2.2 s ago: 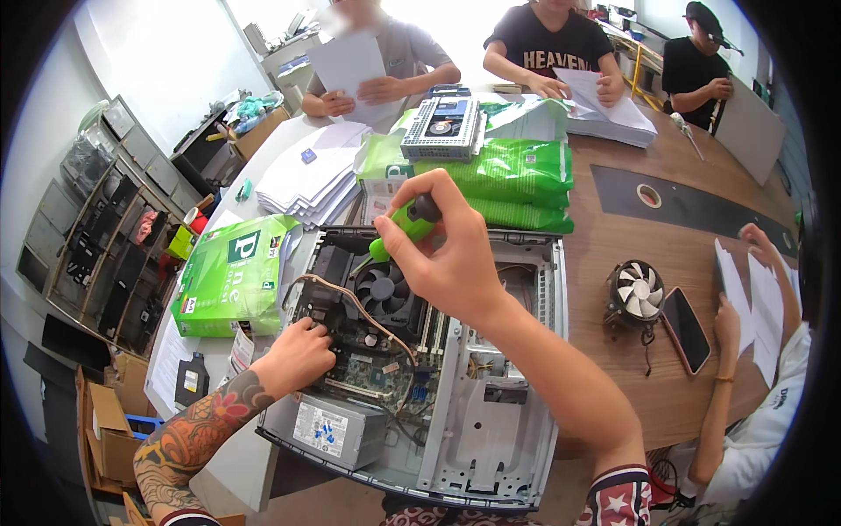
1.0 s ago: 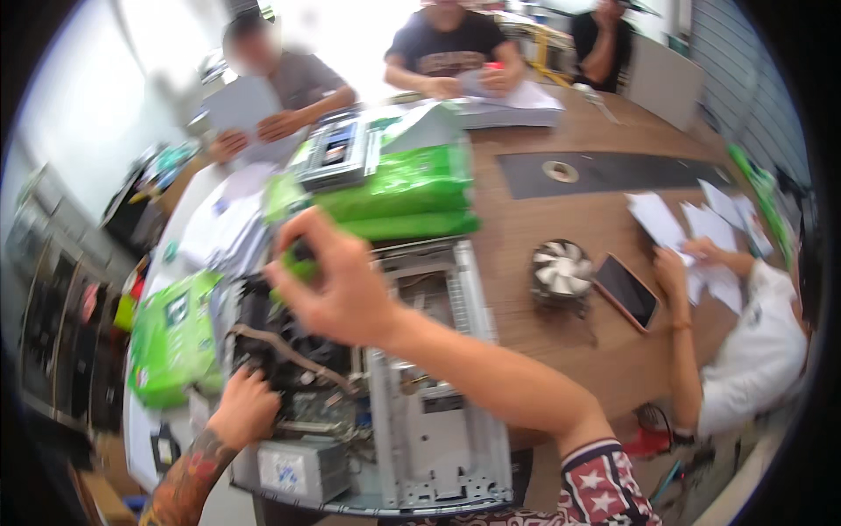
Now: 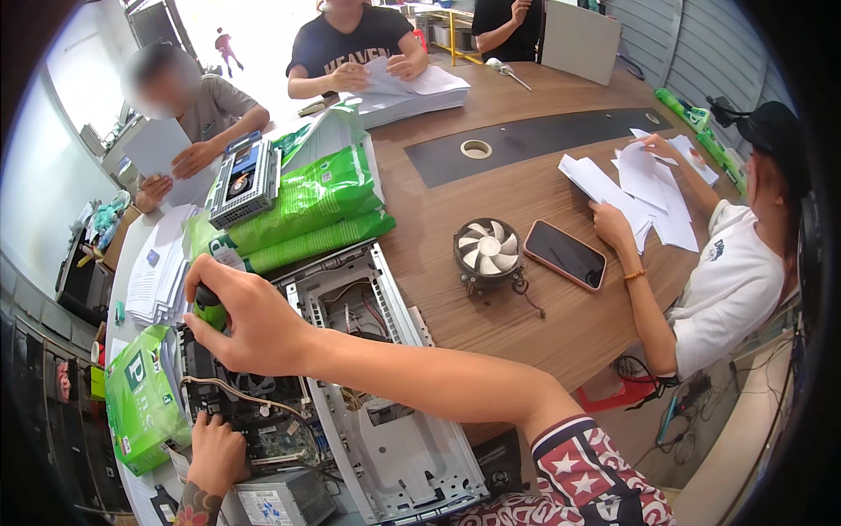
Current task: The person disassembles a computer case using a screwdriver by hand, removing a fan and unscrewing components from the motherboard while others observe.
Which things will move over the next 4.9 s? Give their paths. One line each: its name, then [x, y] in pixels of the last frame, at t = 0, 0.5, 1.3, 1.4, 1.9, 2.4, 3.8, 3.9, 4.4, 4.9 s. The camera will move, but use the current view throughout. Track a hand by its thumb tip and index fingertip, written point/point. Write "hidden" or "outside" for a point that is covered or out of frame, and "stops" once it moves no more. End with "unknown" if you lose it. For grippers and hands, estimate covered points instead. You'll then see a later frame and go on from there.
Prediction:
green-handled screwdriver: [208, 306] [206, 304] [207, 306] [207, 306] [209, 305] [209, 304] [179, 341] [156, 398] [172, 430] [182, 434]
left hand: [233, 462]/[228, 450] [235, 462]/[229, 451] [236, 461]/[232, 449] [234, 460]/[230, 449] [234, 449]/[229, 449] [235, 463]/[230, 452] [186, 427]/[183, 415] [200, 444]/[196, 426] [221, 453]/[210, 430] [223, 455]/[207, 423]
right hand: [190, 319]/[197, 292] [188, 320]/[197, 291] [190, 320]/[197, 290] [188, 319]/[196, 290] [193, 318]/[198, 290] [192, 316]/[200, 288] [156, 317]/[156, 295] [139, 389]/[135, 366] [173, 447]/[165, 424] [190, 454]/[176, 435]

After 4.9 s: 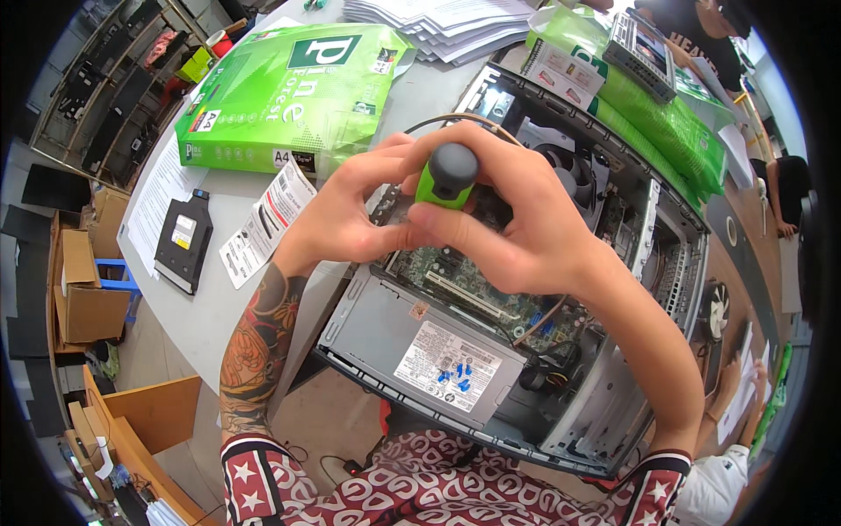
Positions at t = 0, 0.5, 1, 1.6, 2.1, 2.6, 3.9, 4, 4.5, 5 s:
green-handled screwdriver: [445, 183] [440, 183] [408, 195] [413, 181] [403, 176] [417, 167] [714, 382] [713, 384] [714, 378] [714, 374]
left hand: [429, 246]/[444, 189] [421, 240]/[430, 194] [407, 253]/[422, 185] [404, 240]/[421, 207] [406, 249]/[427, 185] [406, 240]/[415, 198] [607, 267]/[617, 272] stops
right hand: [421, 217]/[423, 172] [418, 225]/[409, 165] [402, 234]/[399, 184] [388, 222]/[421, 167] [410, 211]/[419, 175] [410, 209]/[417, 153] [726, 394]/[727, 384] [724, 394]/[727, 384] [726, 390]/[728, 382] [726, 385]/[728, 376]

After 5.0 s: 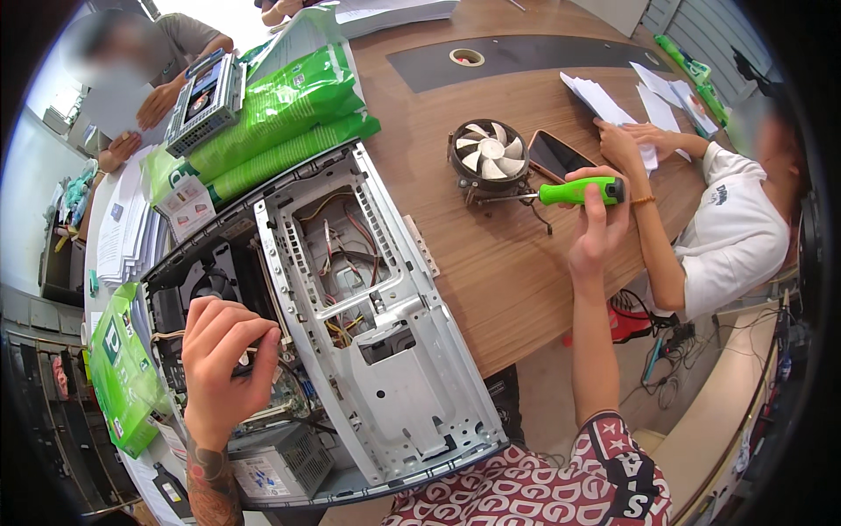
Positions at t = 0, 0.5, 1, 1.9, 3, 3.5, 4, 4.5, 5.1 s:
green-handled screwdriver: [568, 193] [566, 195] [567, 195] [572, 196] [547, 162] [563, 174] [553, 176] [555, 177] [561, 174]
left hand: [271, 332]/[269, 332] [271, 336]/[269, 336] [283, 341]/[278, 340] [288, 338]/[284, 339] [283, 348]/[282, 341] [291, 358]/[291, 351] [293, 357]/[293, 351] [305, 352]/[301, 347] [309, 352]/[302, 348]
right hand: [594, 184]/[589, 171] [585, 184]/[584, 173] [594, 186]/[589, 173] [599, 188]/[597, 173] [537, 173]/[558, 148] [574, 168]/[583, 155] [564, 172]/[574, 157] [571, 174]/[575, 159] [581, 174]/[585, 157]

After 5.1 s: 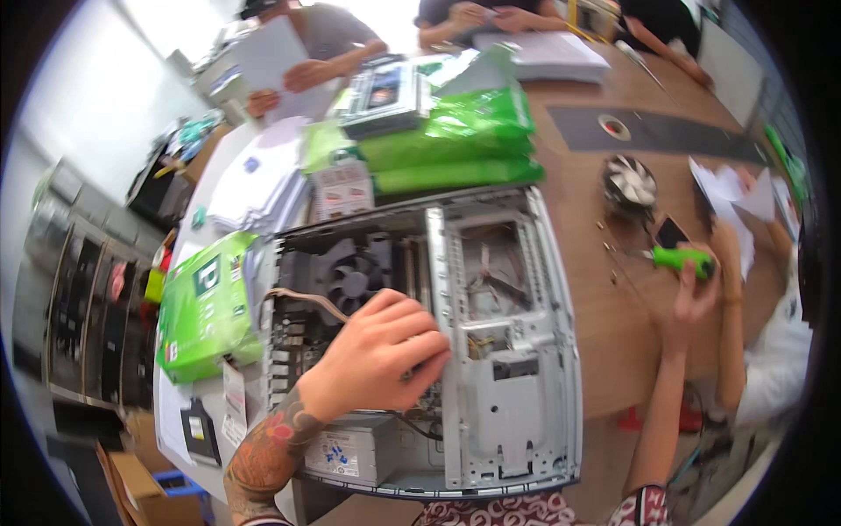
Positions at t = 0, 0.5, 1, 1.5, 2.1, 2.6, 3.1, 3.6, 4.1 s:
green-handled screwdriver: [673, 258] [671, 258] [681, 260] [682, 262] [674, 264] [459, 286] [279, 338] [285, 330] [288, 332]
small metal screw: [601, 246] [601, 246] [601, 246] [611, 239] [569, 238] [373, 306] hidden hidden hidden
left hand: [440, 354]/[439, 348] [417, 351]/[425, 345] [436, 348]/[437, 348] [422, 338]/[428, 335] [412, 326]/[416, 324] [256, 332]/[251, 334] [261, 336]/[273, 340] [274, 337]/[277, 343] [277, 341]/[277, 346]
right hand: [689, 262]/[694, 247] [679, 257]/[689, 244] [678, 257]/[690, 247] [690, 263]/[700, 253] [707, 277]/[706, 245] [516, 298]/[503, 202] [279, 349]/[270, 312] [284, 342]/[277, 309] [287, 348]/[279, 313]

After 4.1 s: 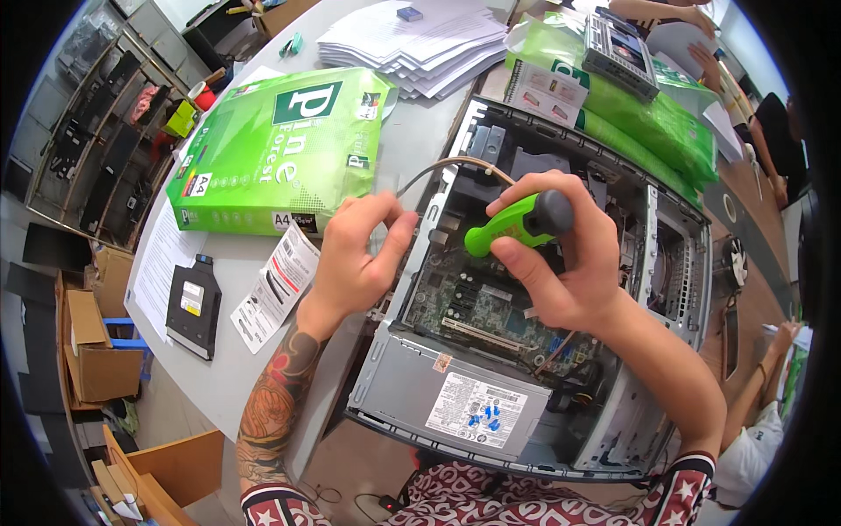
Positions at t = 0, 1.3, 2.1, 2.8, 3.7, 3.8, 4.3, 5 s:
green-handled screwdriver: [510, 226] [502, 230] [500, 200] [479, 196] [473, 175] [492, 173] [485, 205] [489, 209]
left hand: [409, 221]/[398, 228] [406, 222]/[392, 230] [404, 222]/[393, 230] [386, 225]/[378, 228] [397, 248]/[412, 228] [416, 245]/[433, 230] [420, 245]/[426, 216] [418, 245]/[429, 221]
right hand: [487, 247]/[511, 194] [471, 254]/[502, 204] [464, 235]/[491, 180] [448, 229]/[478, 171] [463, 212]/[471, 159] [480, 213]/[486, 165] [458, 243]/[487, 185] [461, 247]/[488, 190]

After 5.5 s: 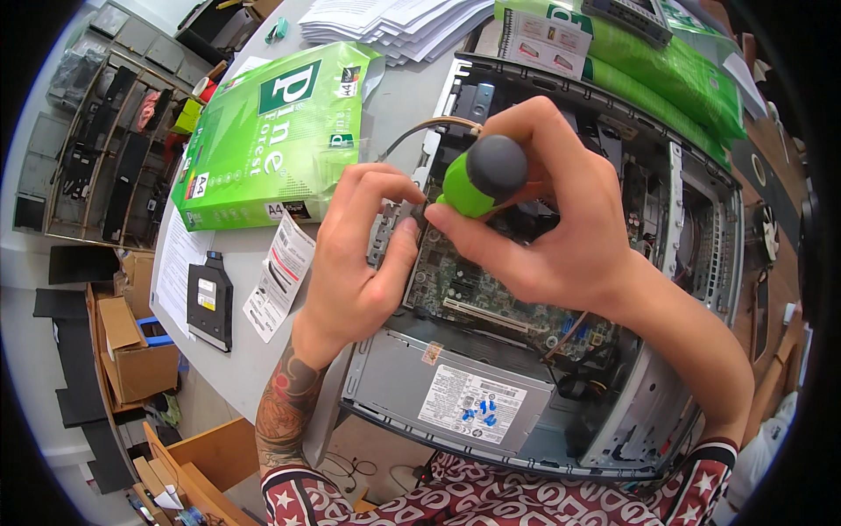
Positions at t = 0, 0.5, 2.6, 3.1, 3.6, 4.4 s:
green-handled screwdriver: [481, 179] [494, 170] [494, 171] [500, 165] [504, 167] [498, 173]
right hand: [440, 215]/[479, 149] [445, 204]/[501, 153] [440, 208]/[495, 155] [446, 199]/[503, 151] [448, 202]/[504, 152] [441, 209]/[496, 155]

